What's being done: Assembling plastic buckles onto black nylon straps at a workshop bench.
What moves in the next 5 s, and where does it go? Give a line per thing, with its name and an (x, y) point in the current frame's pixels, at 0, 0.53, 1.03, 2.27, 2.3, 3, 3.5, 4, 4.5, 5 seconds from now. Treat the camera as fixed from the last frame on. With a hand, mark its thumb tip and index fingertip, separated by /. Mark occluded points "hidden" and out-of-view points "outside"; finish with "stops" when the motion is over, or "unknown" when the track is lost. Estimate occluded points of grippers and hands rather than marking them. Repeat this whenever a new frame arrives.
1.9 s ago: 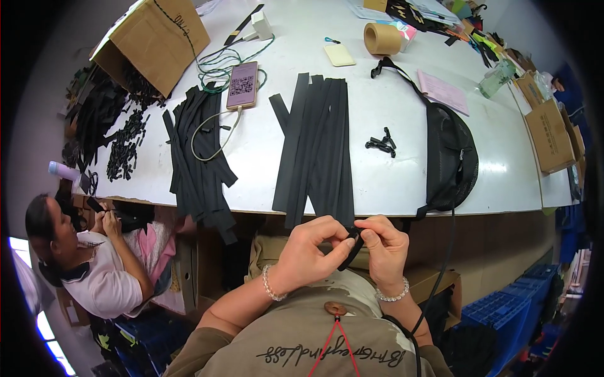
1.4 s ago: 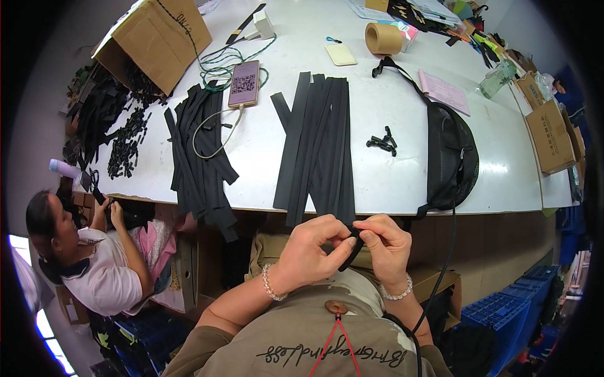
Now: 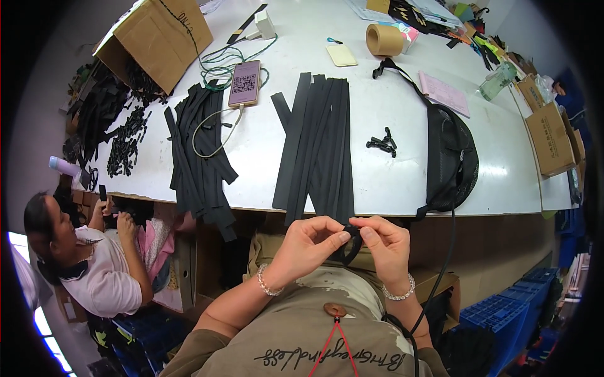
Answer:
black zipper strip: (353, 248) (351, 248) (365, 257) (367, 241) (367, 242) (376, 247) (368, 248) (348, 256) (343, 251) (338, 254)
small black zipper slider: (348, 228) (351, 228) (369, 235) (369, 223) (369, 223) (376, 220) (366, 228) hidden hidden hidden
left hand: (346, 237)/(344, 239) (347, 234)/(345, 232) (365, 240)/(364, 239) (362, 223)/(364, 226) (363, 223)/(365, 226) (373, 234)/(375, 231) (364, 233)/(364, 223) (363, 220)/(355, 226) (350, 201)/(348, 213) (349, 205)/(347, 218)
right hand: (366, 229)/(355, 222) (365, 233)/(361, 231) (374, 241)/(374, 241) (375, 223)/(373, 224) (375, 223)/(373, 224) (387, 233)/(385, 231) (369, 236)/(364, 225) (355, 230)/(350, 231) (346, 223)/(338, 226) (346, 225)/(339, 232)

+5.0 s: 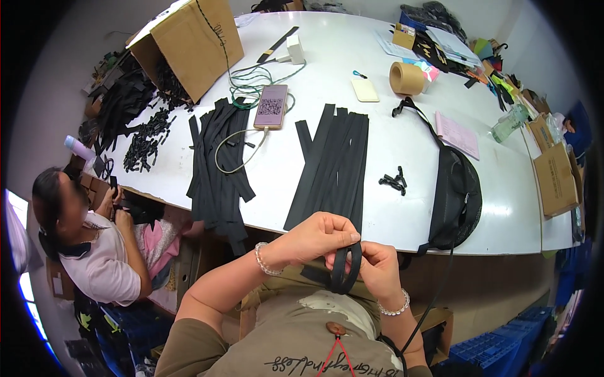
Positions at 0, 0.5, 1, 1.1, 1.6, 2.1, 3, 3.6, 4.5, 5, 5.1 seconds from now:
black zipper strip: (342, 280) (339, 280) (340, 286) (342, 294) (337, 294) (339, 284) (347, 265) (334, 255) (226, 195) hidden hidden
left hand: (357, 236)/(354, 248) (360, 230)/(356, 243) (366, 231)/(359, 245) (366, 243)/(358, 255) (358, 243)/(349, 257) (344, 229)/(343, 245) (359, 247)/(364, 247) (325, 224)/(335, 238) (236, 133)/(236, 127) (302, 175)/(302, 162) (310, 187)/(314, 172)
right hand: (352, 254)/(344, 259) (353, 251)/(346, 253) (355, 255)/(353, 251) (353, 267)/(353, 262) (350, 267)/(345, 265) (344, 291)/(342, 289) (350, 265)/(343, 267) (338, 264)/(334, 262) (394, 220)/(391, 217) (398, 213)/(395, 209) (395, 214)/(389, 211)

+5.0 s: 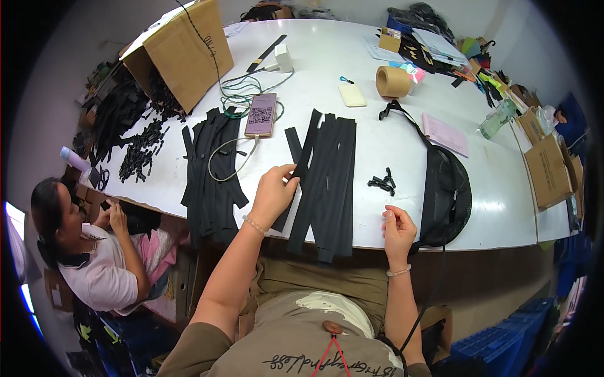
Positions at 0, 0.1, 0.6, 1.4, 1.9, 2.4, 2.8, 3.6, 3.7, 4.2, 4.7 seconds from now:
black zipper strip: (298, 172) (305, 175) (391, 239) (370, 280) (356, 279) (363, 268) (358, 267) (354, 278) (356, 275) (359, 272) (362, 270)
left hand: (296, 180)/(295, 167) (304, 191)/(307, 176) (339, 291)/(357, 269) (359, 240)/(369, 225) (303, 265)/(306, 258) (359, 254)/(369, 236) (360, 249)/(357, 251) (360, 246)/(358, 264) (360, 236)/(364, 256) (376, 229)/(381, 227) (378, 178)/(381, 168)
right hand: (391, 213)/(387, 210) (387, 214)/(382, 212) (404, 218)/(387, 205) (384, 253)/(360, 257) (432, 296)/(391, 277) (350, 272)/(346, 267) (352, 270)/(345, 268) (371, 251)/(368, 260) (377, 248)/(372, 253) (380, 241)/(380, 240) (382, 225)/(388, 226)

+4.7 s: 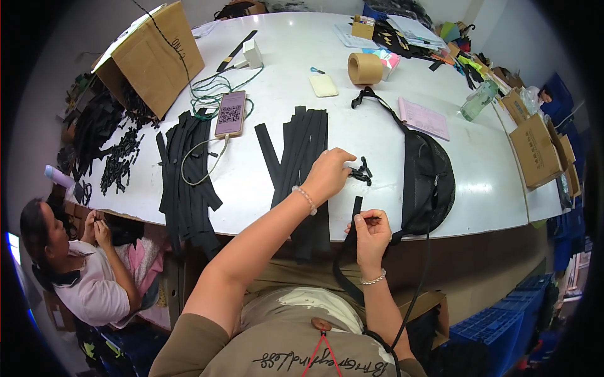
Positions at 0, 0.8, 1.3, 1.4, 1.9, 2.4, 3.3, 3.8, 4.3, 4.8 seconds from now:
black zipper strip: (342, 264) (340, 266) (339, 275) (342, 276) (346, 275) (346, 277) stops
small black zipper slider: (363, 162) (354, 160) (339, 202) (339, 213) (340, 233) (336, 235) stops
left hand: (351, 168)/(354, 157) (349, 162)/(350, 167) (334, 207)/(343, 200) (335, 216)/(343, 207) (336, 233)/(343, 226) (334, 239)/(341, 227) (331, 245)/(340, 231) (331, 243)/(332, 232) (331, 249)/(335, 239) (331, 242)/(340, 237)
right hand: (359, 216)/(365, 217) (361, 216)/(366, 217) (358, 228)/(357, 217) (356, 229)/(353, 221) (350, 236)/(349, 232) (345, 241)/(343, 238) (342, 242)/(342, 241) (341, 249)/(340, 247) (343, 243)/(340, 241) (340, 244)/(343, 248)

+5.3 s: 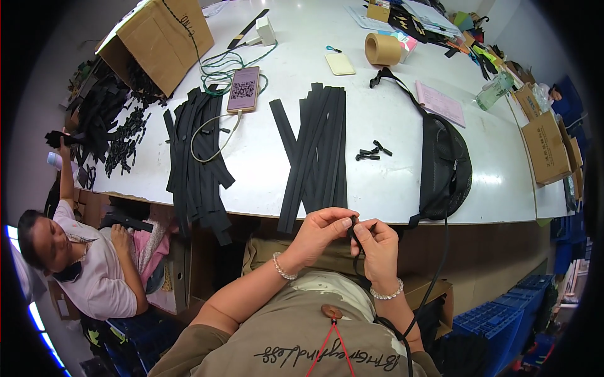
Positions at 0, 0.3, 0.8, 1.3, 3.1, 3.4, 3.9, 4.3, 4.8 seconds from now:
black zipper strip: (358, 262) (359, 268) (357, 264) (356, 263) (358, 256) (356, 251) (339, 263) (337, 263) (332, 262)

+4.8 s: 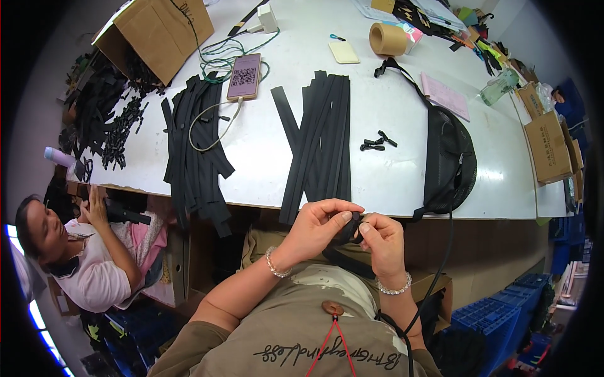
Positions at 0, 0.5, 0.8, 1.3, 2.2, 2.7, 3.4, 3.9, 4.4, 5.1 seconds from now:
small black zipper slider: (357, 216) (356, 217) (357, 221) (357, 223) (358, 221) (354, 215) (346, 206) (341, 202) stops
left hand: (350, 214)/(360, 210) (350, 218)/(359, 211) (348, 220)/(357, 217) (349, 222)/(358, 222) (354, 229)/(362, 217) (352, 230)/(355, 210) (346, 215)/(350, 200) (343, 212)/(347, 195) (343, 216)/(346, 198) (339, 212)/(343, 200)
right hand: (363, 226)/(359, 234) (364, 227)/(363, 236) (362, 229)/(361, 237) (359, 231)/(361, 239) (362, 231)/(362, 236) (359, 230)/(359, 217) outside outside (350, 225)/(357, 220) (359, 216)/(360, 224)

